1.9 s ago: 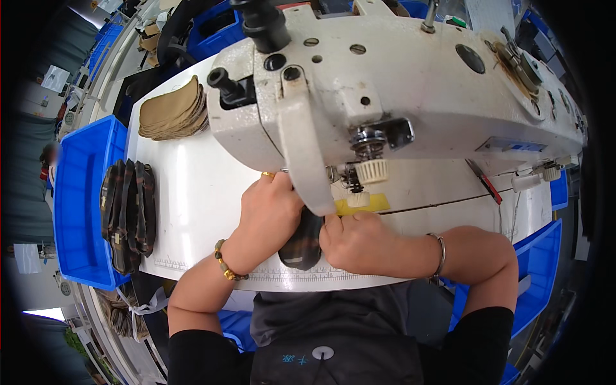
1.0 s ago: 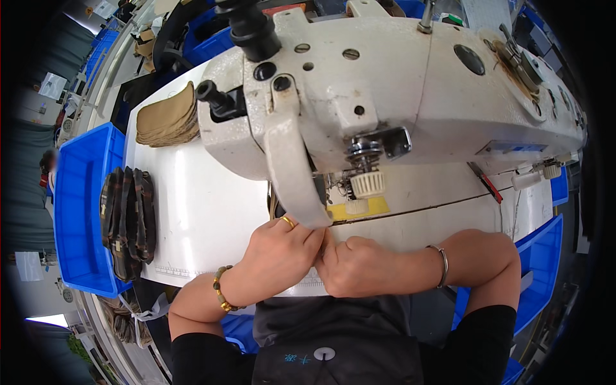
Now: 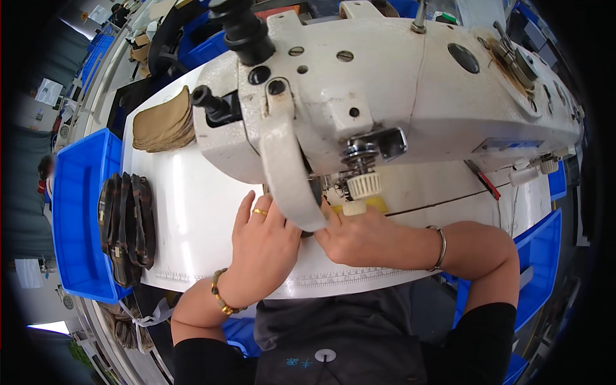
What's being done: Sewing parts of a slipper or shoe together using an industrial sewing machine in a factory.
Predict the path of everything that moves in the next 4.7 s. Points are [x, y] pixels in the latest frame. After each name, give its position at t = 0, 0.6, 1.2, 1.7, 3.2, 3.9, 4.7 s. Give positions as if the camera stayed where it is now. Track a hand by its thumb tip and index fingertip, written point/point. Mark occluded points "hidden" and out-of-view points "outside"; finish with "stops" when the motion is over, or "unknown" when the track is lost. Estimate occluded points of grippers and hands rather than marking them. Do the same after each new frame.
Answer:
camouflage slipper piece with tan lining: [298, 204] [299, 196] [291, 189] [303, 195] [301, 190] [305, 195] [299, 194]
left hand: [291, 225]/[304, 198] [310, 231]/[320, 211] [310, 227]/[310, 216] [287, 205]/[296, 191] [293, 198]/[284, 187] [307, 206]/[290, 191] [312, 211]/[314, 188]
right hand: [329, 235]/[335, 230] [335, 251]/[329, 237] [335, 244]/[329, 230] [333, 222]/[329, 209] [329, 204]/[333, 196] [329, 198]/[331, 193] [331, 209]/[326, 204]

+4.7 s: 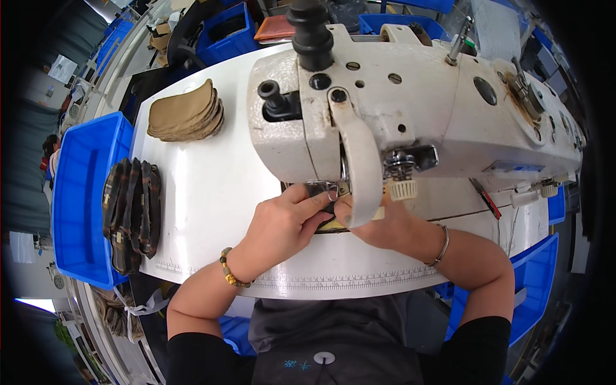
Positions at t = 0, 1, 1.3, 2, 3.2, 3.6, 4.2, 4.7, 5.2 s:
camouflage slipper piece with tan lining: [313, 197] [322, 202] [316, 194] [316, 193] [320, 188] [318, 188] [274, 167] [267, 183] [266, 185]
left hand: [324, 215]/[329, 193] [316, 215]/[323, 201] [313, 207]/[322, 194] [315, 202]/[322, 186] [318, 196]/[323, 178] [317, 187]/[323, 165] stops
right hand: [342, 215]/[338, 209] [350, 233]/[351, 232] [347, 225]/[336, 208] [349, 227]/[333, 205] [350, 209]/[342, 200] [346, 208]/[342, 203] [345, 213]/[336, 202] [339, 219]/[325, 204] [344, 225]/[326, 203]

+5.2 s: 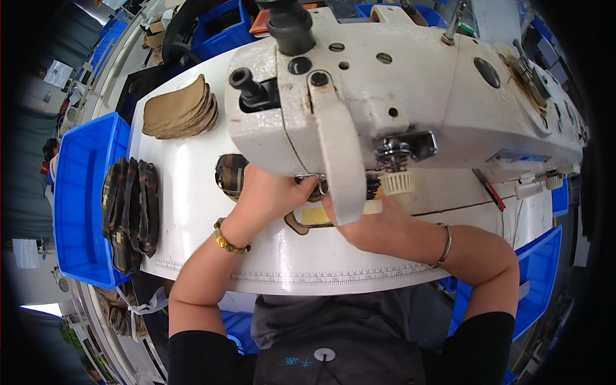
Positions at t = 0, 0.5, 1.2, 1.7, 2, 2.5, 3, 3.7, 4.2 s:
camouflage slipper piece with tan lining: [262, 179] [259, 193] [258, 193] [259, 199] [276, 206] [291, 224] [279, 201] [293, 221] [296, 216]
left hand: [314, 178]/[316, 159] [320, 178]/[311, 151] [293, 181]/[292, 169] [288, 199]/[293, 187] [305, 203]/[307, 191] [307, 202]/[300, 200] [284, 158]/[281, 147] [316, 198]/[319, 190] [305, 195]/[320, 178]
right hand: [343, 218]/[324, 196] [341, 217]/[326, 195] [340, 211]/[340, 208] [338, 198]/[340, 189] [326, 200]/[333, 196] [332, 196]/[337, 190] [340, 210]/[334, 200] [335, 206]/[333, 200] [332, 220]/[329, 213]

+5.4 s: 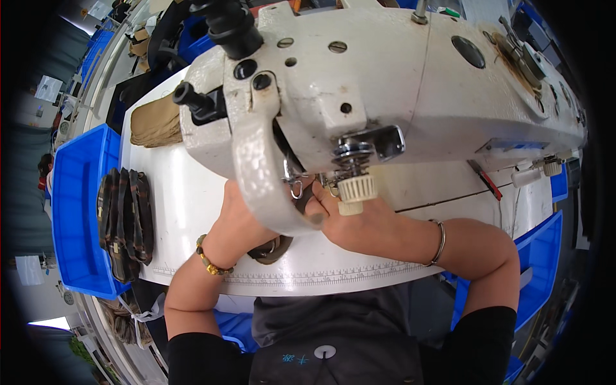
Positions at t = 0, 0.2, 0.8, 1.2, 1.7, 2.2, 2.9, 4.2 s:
camouflage slipper piece with tan lining: [284, 223] [286, 227] [287, 226] [292, 232] [298, 232] [298, 232] [301, 223] [289, 200]
left hand: [286, 200]/[298, 184] [293, 200]/[302, 184] [287, 193]/[285, 188] [294, 197]/[293, 193] [293, 200]/[298, 191] [292, 223]/[307, 203] [298, 233]/[315, 215] [296, 240]/[295, 228]
right hand: [323, 214]/[323, 212] [323, 216]/[322, 212] [323, 229]/[310, 213] [326, 235]/[325, 226] [323, 235]/[330, 231] [328, 247]/[333, 234] [335, 264]/[334, 247] [331, 240]/[322, 220]

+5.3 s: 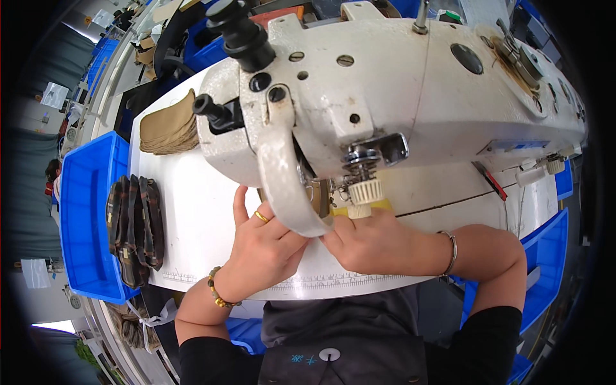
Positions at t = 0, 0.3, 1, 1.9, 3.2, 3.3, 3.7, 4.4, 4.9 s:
camouflage slipper piece with tan lining: [300, 199] [298, 200] [299, 185] hidden [255, 183] [254, 183] hidden hidden hidden
left hand: [306, 238]/[315, 225] [307, 236]/[319, 225] [315, 214]/[323, 205] [296, 199]/[305, 194] [296, 201]/[298, 198] [295, 203]/[299, 197] [283, 207]/[292, 191] [297, 202]/[307, 188] [294, 200]/[305, 187]
right hand: [343, 237]/[347, 235] [344, 245]/[347, 241] [344, 238]/[349, 234] [344, 226]/[331, 206] [345, 214]/[348, 208] [343, 212]/[349, 209] [351, 204]/[355, 201] [339, 215]/[343, 211] [334, 206]/[343, 202]

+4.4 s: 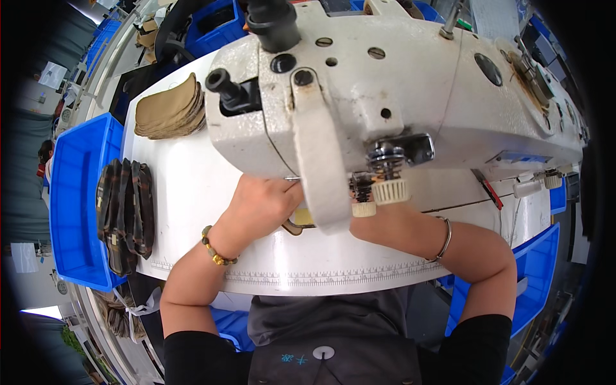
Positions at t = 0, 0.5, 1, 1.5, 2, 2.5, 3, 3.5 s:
camouflage slipper piece with tan lining: hidden hidden hidden [249, 178] [248, 174] [246, 174] [246, 171] [262, 181]
right hand: [336, 211]/[340, 208] [331, 202]/[340, 198] [343, 211]/[340, 209] [338, 217]/[343, 212] [346, 200]/[347, 197] [339, 213]/[349, 208] [347, 214]/[355, 212] [350, 209]/[353, 205]

